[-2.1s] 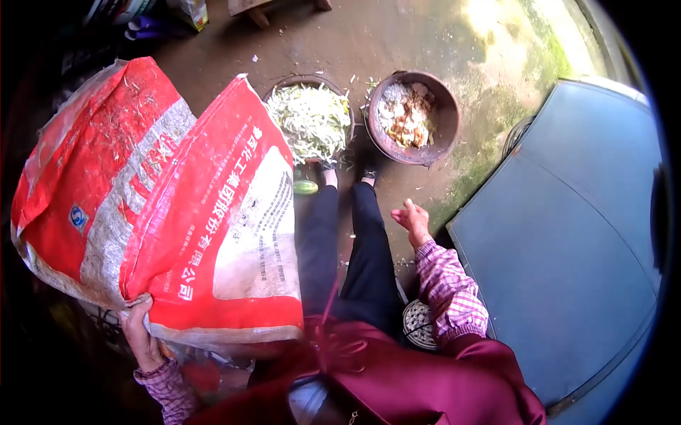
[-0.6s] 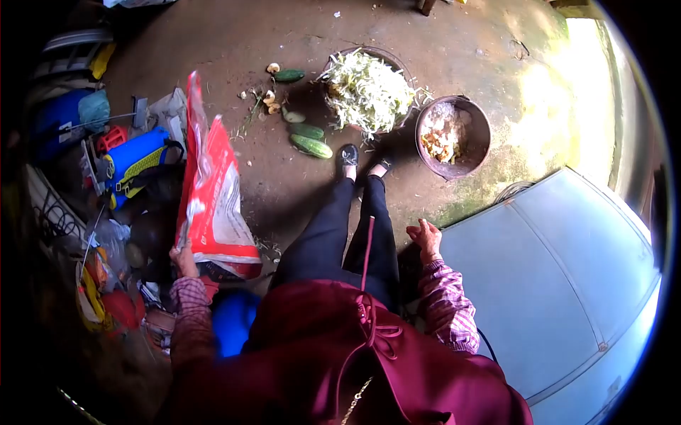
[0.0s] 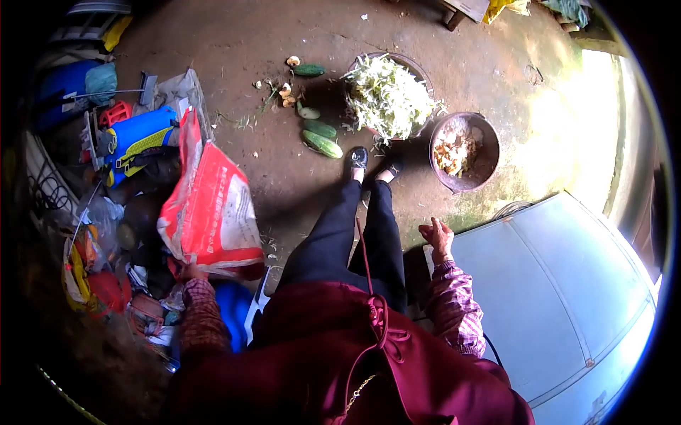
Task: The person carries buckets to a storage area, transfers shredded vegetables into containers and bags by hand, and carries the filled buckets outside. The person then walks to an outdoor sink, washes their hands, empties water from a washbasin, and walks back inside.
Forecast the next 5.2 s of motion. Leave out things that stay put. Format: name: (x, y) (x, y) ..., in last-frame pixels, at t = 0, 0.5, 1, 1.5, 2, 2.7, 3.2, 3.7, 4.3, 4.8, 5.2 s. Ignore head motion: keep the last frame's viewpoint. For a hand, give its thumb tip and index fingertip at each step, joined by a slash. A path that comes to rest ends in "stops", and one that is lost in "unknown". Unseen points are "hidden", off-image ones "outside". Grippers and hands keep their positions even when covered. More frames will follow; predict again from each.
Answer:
red and white woven sack: (211, 204) (232, 186) (367, 144) stops
brown bucket with food scraps: (464, 151) (464, 151) (464, 151) (464, 151) (464, 149) (481, 157) (492, 180) stops
left hand: (190, 254)/(186, 256) (227, 248)/(226, 247) (283, 232)/(282, 233) (400, 111)/(401, 95) (402, 94)/(406, 82) (375, 152)/(371, 144) (366, 104)/(352, 103) (378, 77)/(368, 75) (368, 80)/(357, 77) (385, 96)/(376, 91) (381, 161)/(378, 164)
right hand: (434, 220)/(429, 223) (441, 222)/(439, 221) (459, 177)/(456, 177) (441, 158)/(446, 154) (430, 151)/(439, 141) (510, 177)/(505, 176) (508, 191)/(504, 189) (468, 175)/(474, 172) (449, 169)/(450, 166) (413, 170)/(411, 168) (437, 165)/(429, 164)

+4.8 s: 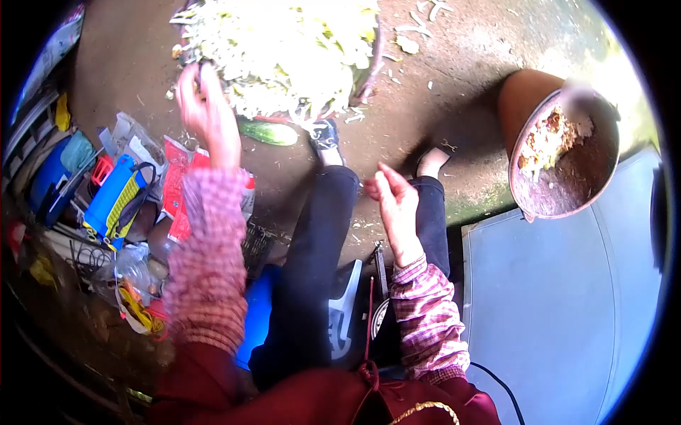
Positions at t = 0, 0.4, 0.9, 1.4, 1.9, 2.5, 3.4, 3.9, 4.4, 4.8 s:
handful of vegetable shreds: (418, 23) (418, 23) (418, 23) (412, 48) (441, 7) (438, 45) (445, 55) hidden hidden hidden
left hand: (213, 73)/(204, 68) (348, 138)/(349, 140) (324, 91)/(325, 99) (396, 48)/(389, 45) (451, 30)/(445, 3) (428, 76)/(427, 49) (433, 63)/(437, 59) (286, 82)/(264, 35) (438, 86)/(446, 63) (421, 77)/(420, 52)
right hand: (381, 178)/(381, 166) (436, 154)/(422, 149) (446, 148)/(428, 139) (444, 140)/(427, 132) (463, 139)/(446, 130) (494, 142)/(477, 131) (500, 146)/(485, 134) (495, 155)/(482, 143) stops

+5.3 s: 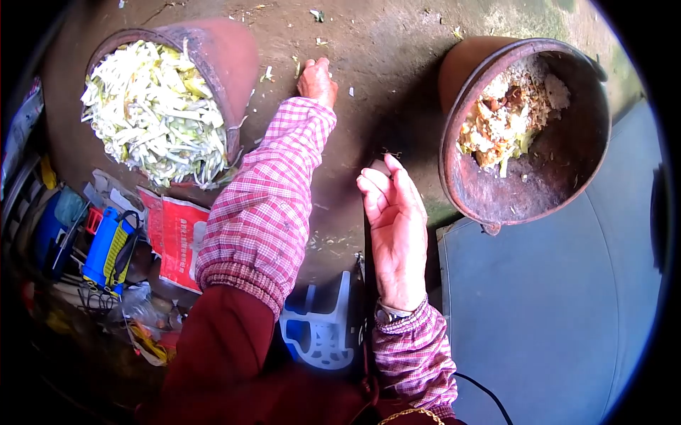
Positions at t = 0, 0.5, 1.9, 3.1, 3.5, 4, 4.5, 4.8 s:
left hand: (327, 78)/(326, 69) (317, 134)/(315, 133) (102, 97)/(98, 94) (196, 129)/(184, 95) (165, 195)/(153, 174) (208, 192)/(220, 176) (190, 184)/(190, 178) (211, 170)/(208, 164)
right hand: (407, 175)/(388, 161) (404, 186)/(388, 171) (330, 190)/(321, 177) (339, 182)/(324, 170) (352, 189)/(336, 175) (342, 184)/(327, 173) (332, 182)/(317, 171) (330, 182)/(318, 171)

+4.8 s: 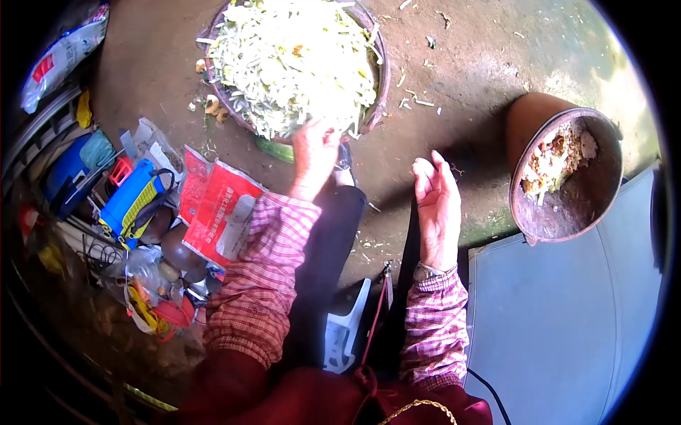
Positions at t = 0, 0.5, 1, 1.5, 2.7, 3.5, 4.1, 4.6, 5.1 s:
brown bucket with food scraps: (564, 172) (564, 172) (564, 172) (564, 172) (564, 172) (564, 172) (567, 172) (582, 187) (581, 186)
left hand: (337, 132)/(335, 127) (358, 168)/(356, 167) (365, 134)/(359, 132) (416, 113)/(413, 112) (355, 44)/(342, 6) (365, 63)/(362, 33) (336, 57)/(333, 64) (214, 94)/(249, 93) (214, 79)/(232, 101)
right hand: (447, 167)/(435, 158) (454, 168)/(442, 160) (428, 173)/(414, 168) (449, 171)/(436, 163) (461, 188)/(450, 176) (443, 193)/(432, 181) (532, 138)/(550, 150) (607, 251)/(593, 252) (615, 255)/(596, 258)

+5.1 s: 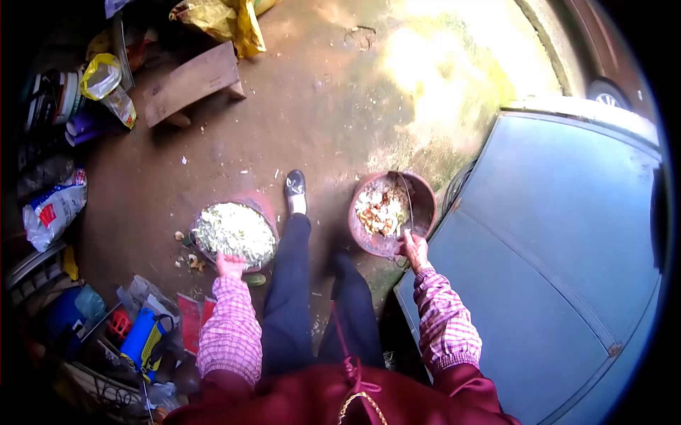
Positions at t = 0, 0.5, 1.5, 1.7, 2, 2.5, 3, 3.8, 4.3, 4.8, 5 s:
bucket full of shredded vegetables: (234, 234) (219, 231) (205, 190) (213, 144) (269, 50) outside outside outside hidden hidden hidden
brown bucket with food scraps: (393, 214) (403, 243) (435, 231) (477, 202) (498, 160) (535, 80) (545, 33) (555, 1) outside outside outside
left hand: (216, 250)/(226, 257) (191, 253)/(199, 265) (169, 214)/(172, 232) (187, 156)/(185, 171) (249, 47)/(243, 55) outside unknown
right hand: (407, 231)/(400, 241) (438, 275)/(427, 286) (471, 274)/(455, 270) (516, 240)/(508, 232) (540, 188)/(526, 181) (574, 93)/(561, 85) (574, 38)/(565, 33) unknown

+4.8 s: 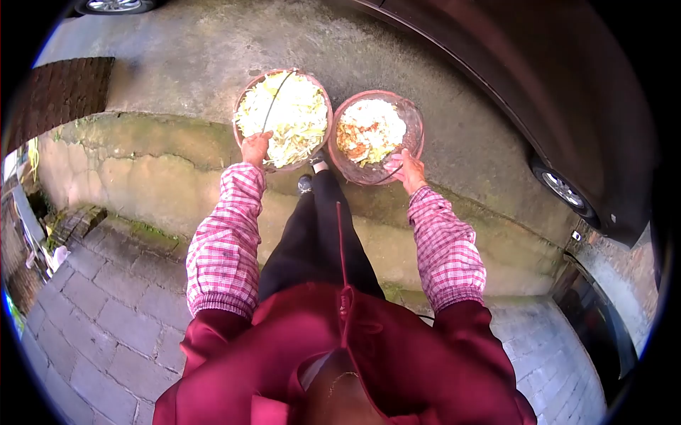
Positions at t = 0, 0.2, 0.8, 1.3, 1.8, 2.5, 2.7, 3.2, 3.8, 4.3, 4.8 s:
left hand: (271, 133)/(270, 142) (275, 125)/(274, 135) (253, 129)/(246, 129) (227, 253)/(227, 257) (260, 315)/(263, 316) (234, 327)/(237, 329) (217, 331)/(221, 332) (161, 294)/(165, 293) (121, 273)/(124, 273) (72, 248)/(75, 248) (48, 227)/(50, 226)
right hand: (406, 150)/(394, 157) (411, 147)/(400, 153) (393, 152)/(386, 156) (392, 186)/(391, 196) (360, 142)/(365, 147) (186, 204)/(194, 202) (195, 197)/(202, 193) (134, 189)/(139, 188) (50, 208)/(54, 206) (52, 157)/(54, 158) (40, 156)/(42, 157)

